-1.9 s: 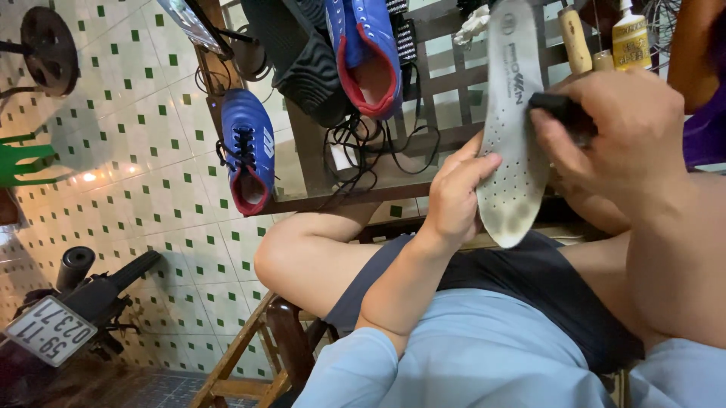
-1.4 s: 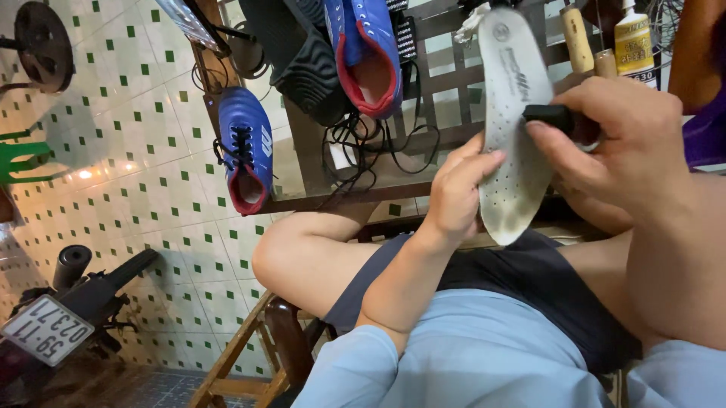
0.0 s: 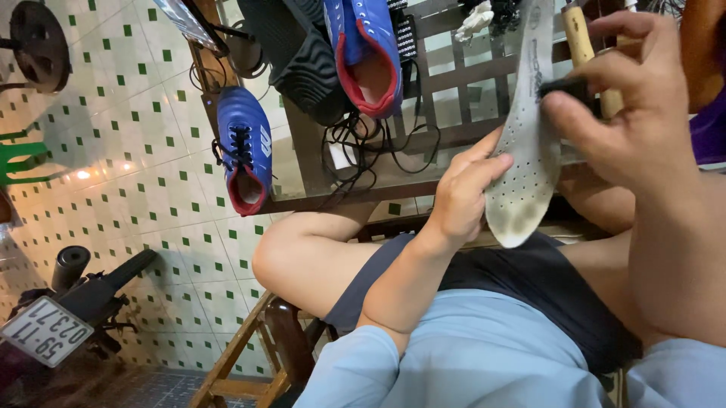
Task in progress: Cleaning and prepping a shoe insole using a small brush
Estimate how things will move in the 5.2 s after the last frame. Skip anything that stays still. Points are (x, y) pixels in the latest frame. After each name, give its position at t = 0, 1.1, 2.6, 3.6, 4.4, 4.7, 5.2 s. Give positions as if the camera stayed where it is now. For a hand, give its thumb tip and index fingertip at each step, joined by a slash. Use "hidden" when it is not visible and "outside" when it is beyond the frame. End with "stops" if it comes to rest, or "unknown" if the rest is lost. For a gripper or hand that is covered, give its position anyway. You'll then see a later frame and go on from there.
gray perforated shoe insole: (529, 122) (526, 120) (517, 140) (514, 138) (515, 131) (524, 133) (524, 130)
small black brush: (566, 91) (559, 93) (547, 100) (539, 117) (539, 111) (579, 71) (554, 107)
left hand: (508, 157)/(528, 124) (514, 152)/(529, 94) (507, 141)/(531, 94) (504, 136)/(528, 97) (499, 127)/(519, 82) (500, 135)/(525, 90) (503, 135)/(529, 84)
right hand: (550, 95)/(563, 78) (560, 89)/(567, 93) (531, 98)/(556, 89) (522, 117)/(547, 109) (522, 111)/(546, 100) (562, 67)/(599, 60) (536, 109)/(563, 97)

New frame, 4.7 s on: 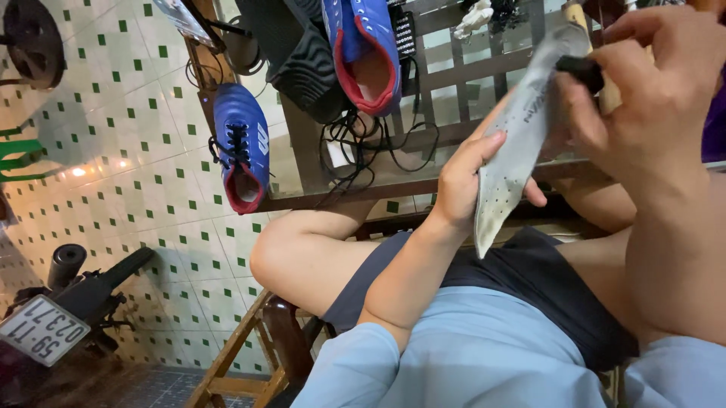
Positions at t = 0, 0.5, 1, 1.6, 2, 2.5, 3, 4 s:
small black brush: (580, 71) (554, 107) (550, 87) (587, 82) (589, 83) (597, 70) (574, 101) (579, 90)
left hand: (500, 135)/(525, 90) (503, 135)/(529, 84) (499, 133)/(526, 85) (506, 135)/(539, 81) (506, 138)/(539, 90) (511, 140)/(540, 85) (505, 137)/(530, 84) (511, 143)/(540, 94)
right hand: (563, 67)/(600, 61) (536, 109)/(563, 97) (533, 86)/(555, 74) (572, 85)/(597, 84) (576, 86)/(597, 89) (582, 74)/(611, 70) (555, 108)/(575, 98) (561, 97)/(584, 87)

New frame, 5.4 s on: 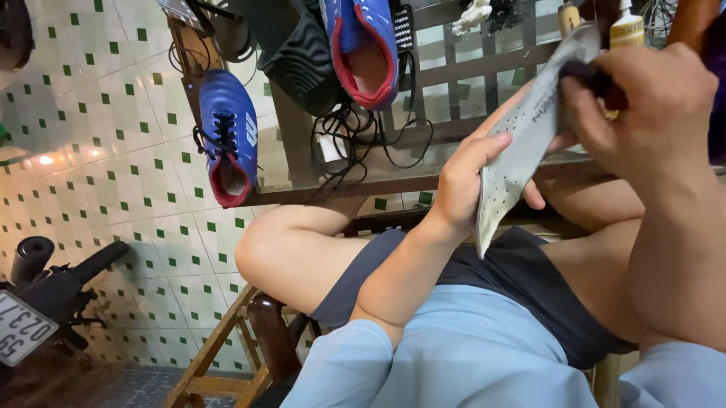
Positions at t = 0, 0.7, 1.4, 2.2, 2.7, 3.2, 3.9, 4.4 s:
small black brush: (586, 77) (568, 96) stops
right hand: (575, 81)/(601, 94) (554, 99)/(577, 97) (553, 102)/(575, 95) (554, 103)/(577, 98) (549, 102)/(575, 100) (551, 103)/(577, 101) (554, 100)/(580, 103) (549, 105)/(574, 103)

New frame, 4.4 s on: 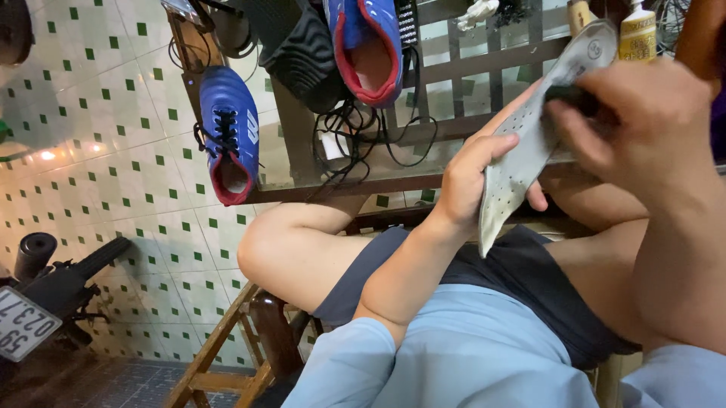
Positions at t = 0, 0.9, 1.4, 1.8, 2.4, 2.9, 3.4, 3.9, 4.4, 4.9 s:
gray perforated shoe insole: (532, 133) (522, 136) (515, 130) (515, 129) (519, 135) (516, 137) (521, 142) (519, 137) (515, 129) (529, 126)
small black brush: (573, 97) (575, 75) (557, 110) (559, 106) (550, 108) (563, 98) (583, 75) (581, 89) (546, 119) (549, 115)
left hand: (514, 139)/(543, 85) (498, 148)/(521, 92) (492, 144)/(516, 94) (493, 144)/(518, 89) (505, 146)/(524, 92) (498, 151)/(522, 96) (496, 160)/(526, 108) (493, 155)/(518, 101) (498, 143)/(517, 91) (508, 143)/(522, 86)
right hand: (554, 102)/(580, 99) (559, 76)/(594, 79) (537, 116)/(559, 101) (540, 111)/(561, 96) (533, 112)/(568, 118) (543, 100)/(577, 106) (563, 76)/(599, 81) (558, 93)/(578, 79) (528, 123)/(562, 133) (533, 116)/(565, 125)

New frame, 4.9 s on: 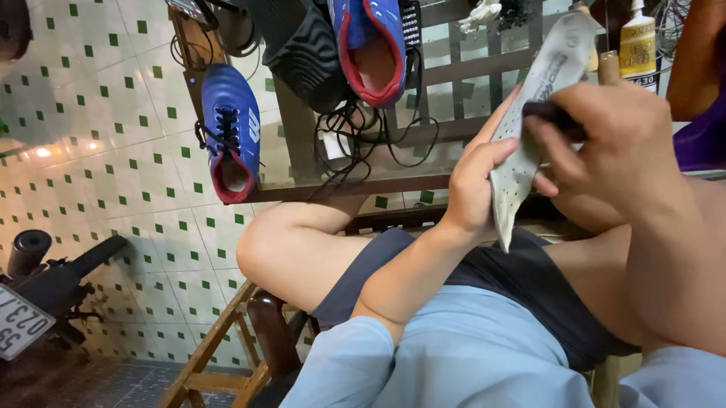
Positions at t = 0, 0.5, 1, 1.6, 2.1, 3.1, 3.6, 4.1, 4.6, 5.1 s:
small black brush: (552, 117) (575, 88) (602, 72) (582, 91) (579, 94) (574, 96) (572, 98) stops
left hand: (512, 143)/(527, 87) (496, 146)/(524, 93) (505, 149)/(534, 96) (497, 142)/(527, 91) (498, 143)/(525, 93) stops
right hand: (536, 118)/(568, 127) (557, 94)/(585, 91) (584, 74)/(611, 73) (563, 95)/(593, 94) (562, 98)/(589, 97) (552, 100)/(581, 97) (552, 102)/(582, 96) (553, 99)/(582, 99) stops

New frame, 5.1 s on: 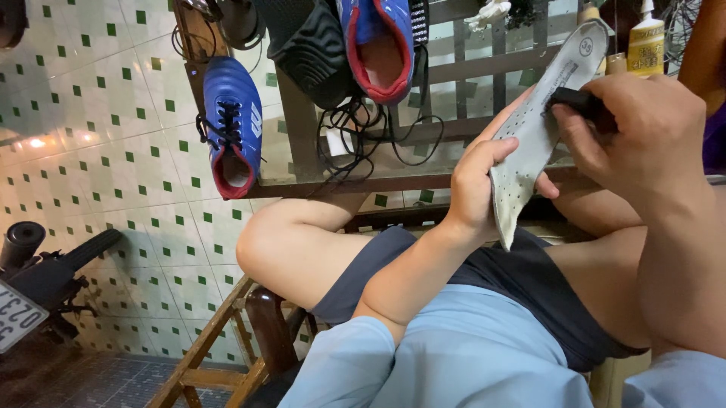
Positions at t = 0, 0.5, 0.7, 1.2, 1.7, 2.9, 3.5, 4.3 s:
small black brush: (579, 102) (575, 103) (562, 128) (561, 123) (581, 99) (602, 77) (585, 98) (599, 83)
left hand: (513, 144)/(538, 92) (513, 143)/(538, 91) (514, 139)/(538, 87) (530, 144)/(544, 83) (521, 145)/(545, 93) (511, 136)/(541, 87) (518, 131)/(543, 82) (519, 140)/(548, 95)
right hand: (560, 105)/(590, 105) (559, 105)/(587, 106) (544, 131)/(562, 128) (545, 124)/(579, 134) (561, 101)/(588, 99) (582, 79)/(616, 82) (564, 101)/(587, 97) (579, 83)/(609, 85)

